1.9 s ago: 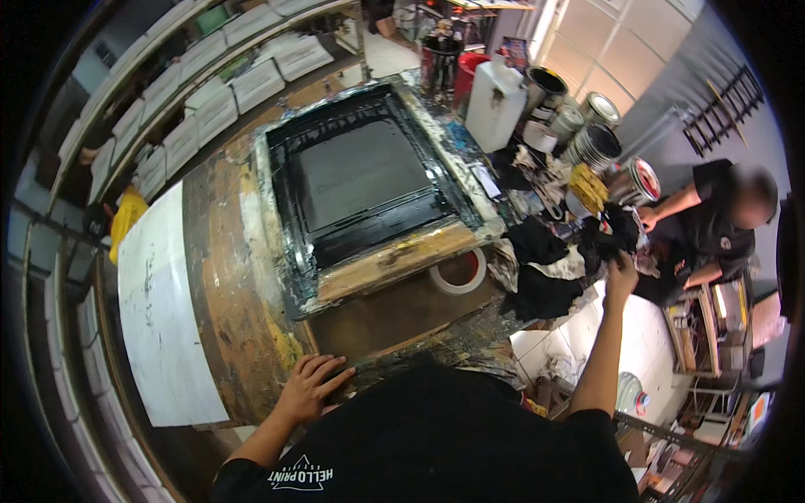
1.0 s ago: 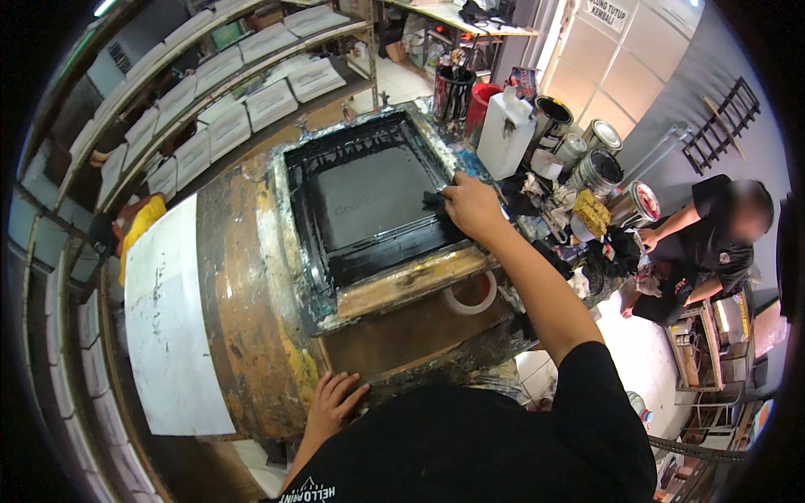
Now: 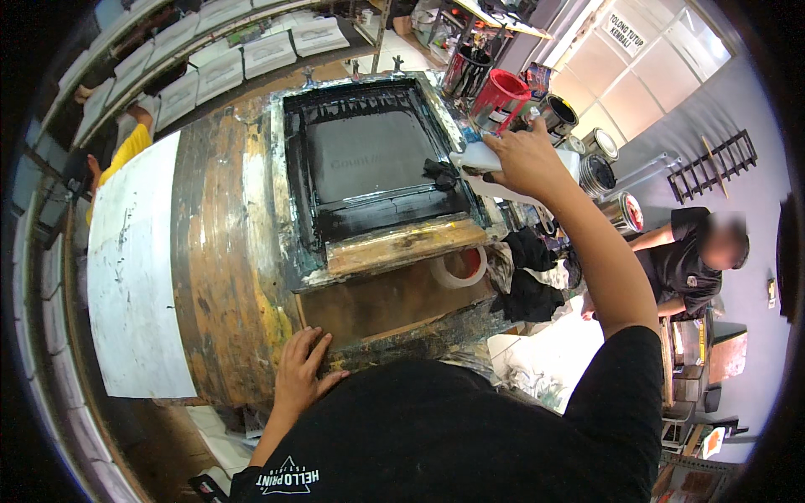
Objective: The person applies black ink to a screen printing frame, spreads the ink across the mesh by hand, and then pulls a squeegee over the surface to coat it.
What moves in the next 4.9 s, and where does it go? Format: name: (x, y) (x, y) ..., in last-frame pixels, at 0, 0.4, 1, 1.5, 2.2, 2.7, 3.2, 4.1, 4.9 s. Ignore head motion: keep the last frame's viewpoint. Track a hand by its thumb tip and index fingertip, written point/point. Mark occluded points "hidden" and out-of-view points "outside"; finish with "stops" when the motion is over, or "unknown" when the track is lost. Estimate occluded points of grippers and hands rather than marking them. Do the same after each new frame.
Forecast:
small black ink-soaked rag: (440, 174) (440, 174) (440, 174) (440, 174) (437, 175) (420, 123) (440, 182) (447, 204) (448, 202)
white plastic jerrycan: (518, 161) (518, 163) (536, 207) (530, 126) (525, 121) stops
left hand: (345, 373)/(327, 338) (345, 373)/(326, 338) (341, 372)/(325, 340) (339, 374)/(323, 340) (339, 349)/(327, 322) (364, 293)/(359, 268) (366, 292)/(357, 270) (375, 292)/(362, 269) (374, 296)/(359, 273)
right hand: (494, 178)/(491, 141) (493, 159)/(485, 144) (518, 211)/(527, 174) (527, 119)/(564, 115) (459, 181)/(450, 170) (431, 119)/(430, 121) (462, 186)/(451, 182) (471, 211)/(462, 207) (469, 208)/(462, 202)

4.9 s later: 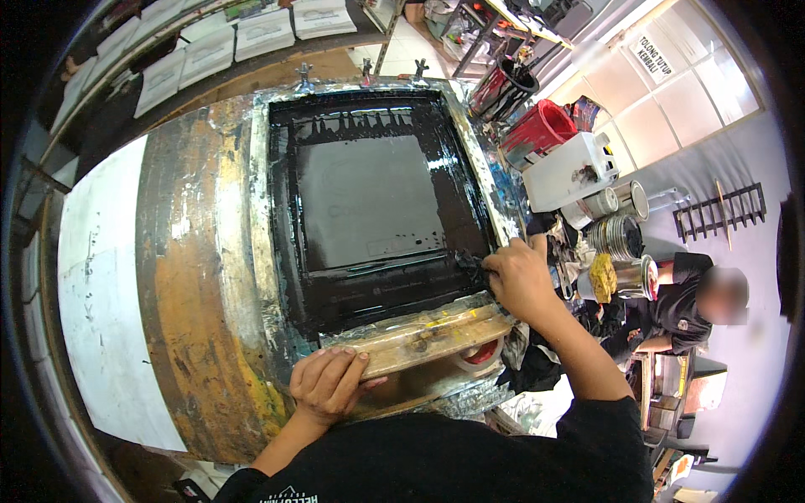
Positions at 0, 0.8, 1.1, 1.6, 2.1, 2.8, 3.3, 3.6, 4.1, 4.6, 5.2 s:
small black ink-soaked rag: (472, 264) (475, 268) (434, 126) (475, 263) (444, 148) (432, 126) (452, 159) (438, 151) (415, 121) (430, 196) (449, 216)
wooden screen printing frame: (381, 216) (382, 214) (382, 208) (383, 216) (383, 212) (384, 212) (384, 210) (385, 210) (387, 206) (379, 211) (382, 194)
left hand: (380, 378)/(364, 357) (382, 380)/(363, 359) (379, 376)/(361, 354) (382, 380)/(364, 360) (379, 376)/(363, 356) (380, 374)/(363, 354) (381, 377)/(364, 357) (380, 372)/(364, 353) (383, 372)/(367, 351) (380, 372)/(364, 354) (381, 353)/(361, 335)
right hand: (494, 272)/(486, 262) (498, 277)/(495, 276) (446, 116)/(444, 119) (497, 275)/(492, 270) (460, 152)/(457, 153) (447, 130)/(441, 128) (463, 160)/(462, 161) (451, 156)/(445, 154) (425, 126)/(418, 124) (445, 200)/(434, 197) (460, 218)/(460, 219)

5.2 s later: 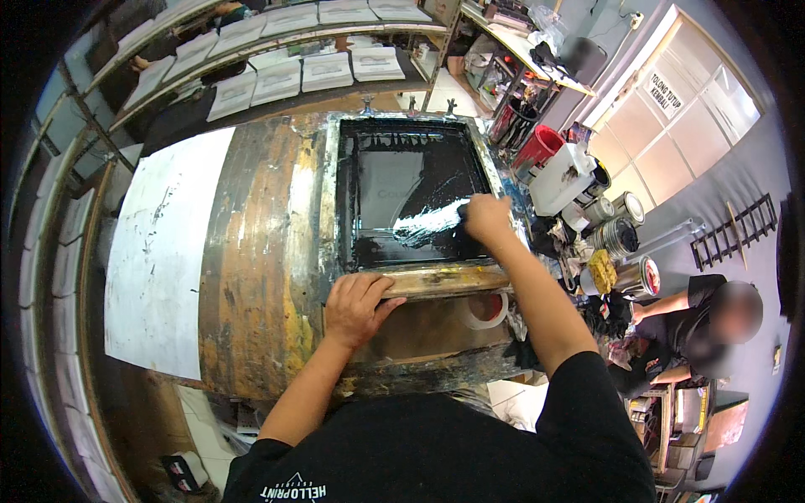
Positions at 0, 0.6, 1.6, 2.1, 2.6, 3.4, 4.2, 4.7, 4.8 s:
small black ink-soaked rag: (463, 214) (437, 195) (466, 245) (392, 263) (359, 163) (359, 207) (389, 274) (384, 210) (392, 243)
left hand: (402, 300)/(388, 281) (401, 329)/(390, 304) (394, 324)/(392, 298) (393, 322)/(386, 303) (394, 324)/(389, 307) (388, 328)/(383, 309) stops
right hand: (472, 217)/(472, 219) (454, 198)/(449, 201) (475, 251)/(465, 248) (405, 267)/(401, 268) (364, 164)/(364, 167) (367, 212)/(365, 214) (394, 279)/(388, 276) (391, 213)/(388, 214) (401, 246)/(395, 246)

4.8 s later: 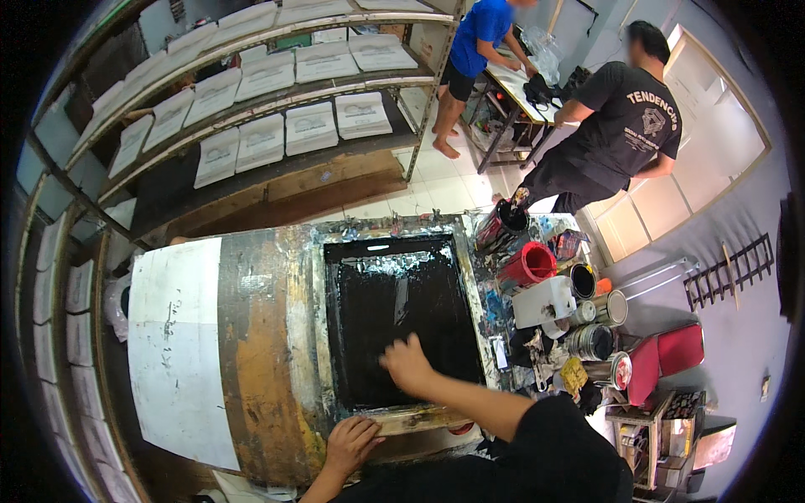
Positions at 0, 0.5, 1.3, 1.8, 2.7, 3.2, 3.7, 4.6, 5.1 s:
small black ink-soaked rag: (386, 358) (360, 287) (437, 329) (394, 358) (422, 348) (371, 276) (443, 275) (355, 302) (342, 309)
right hand: (394, 362)/(389, 360) (363, 289)/(362, 289) (445, 331)/(442, 330) (404, 362)/(400, 361) (434, 352)/(427, 349) (378, 279)/(378, 278) (447, 284)/(449, 280) (364, 304)/(362, 304) (343, 317)/(343, 316)

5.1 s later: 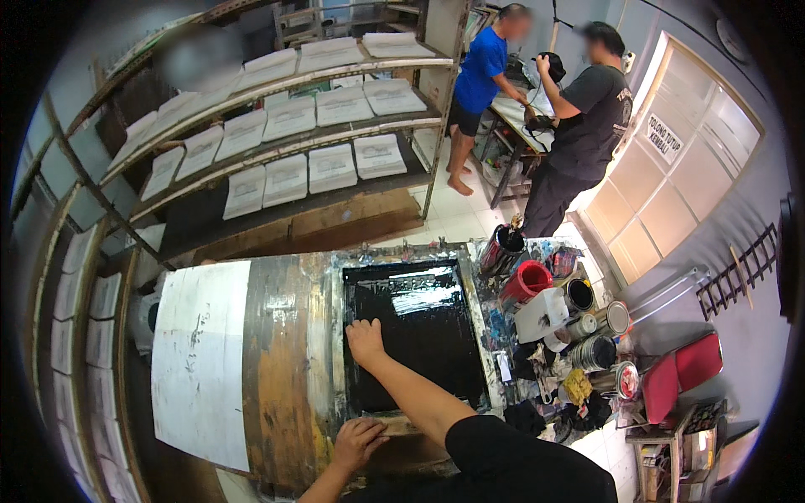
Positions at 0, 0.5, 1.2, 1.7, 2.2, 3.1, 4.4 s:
small black ink-soaked rag: (352, 329) (362, 389) (364, 402) (360, 304) (360, 297) (361, 338) (359, 356)
wooden screen printing frame: (413, 337) (404, 341) (398, 345) (396, 340) stops
right hand: (353, 337)/(352, 336) (368, 393)/(364, 392) (372, 400)/(369, 400) (366, 306)/(366, 307) (367, 293)/(366, 293) (366, 342)/(364, 336) (364, 358)/(362, 354)

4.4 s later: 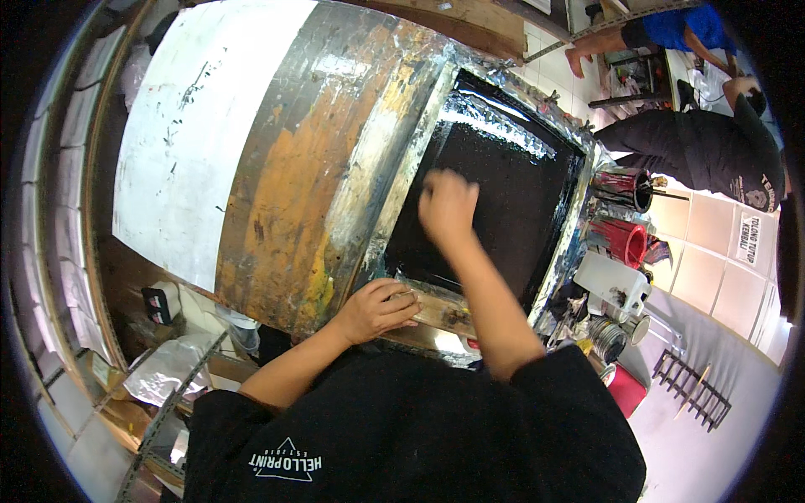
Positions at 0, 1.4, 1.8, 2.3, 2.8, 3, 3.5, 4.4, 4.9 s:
small black ink-soaked rag: (426, 187) (411, 231) (429, 186) (529, 226) stops
white plastic jerrycan: (611, 282) (611, 282) (611, 282) (611, 282) (622, 288) (592, 304) (556, 305) (617, 287) (616, 288)
wooden screen printing frame: (484, 196) (486, 201) (493, 204) (497, 210) (511, 217) (504, 220) (502, 224) (502, 220) (495, 213)
left hand: (410, 322)/(419, 306) (411, 321)/(418, 306) (403, 313)/(411, 297) (393, 304)/(401, 288) (412, 308)/(418, 283) (409, 309)/(414, 287) (419, 309)/(424, 289) (414, 310)/(418, 289) (409, 313)/(413, 292)
right hand: (428, 192)/(429, 184) (416, 240)/(415, 236) (436, 195)/(430, 192) (539, 247)/(565, 235) (612, 288)/(631, 305) (596, 288)/(626, 273) (550, 280)/(576, 262) (618, 286)/(637, 299) (538, 276)/(555, 264)

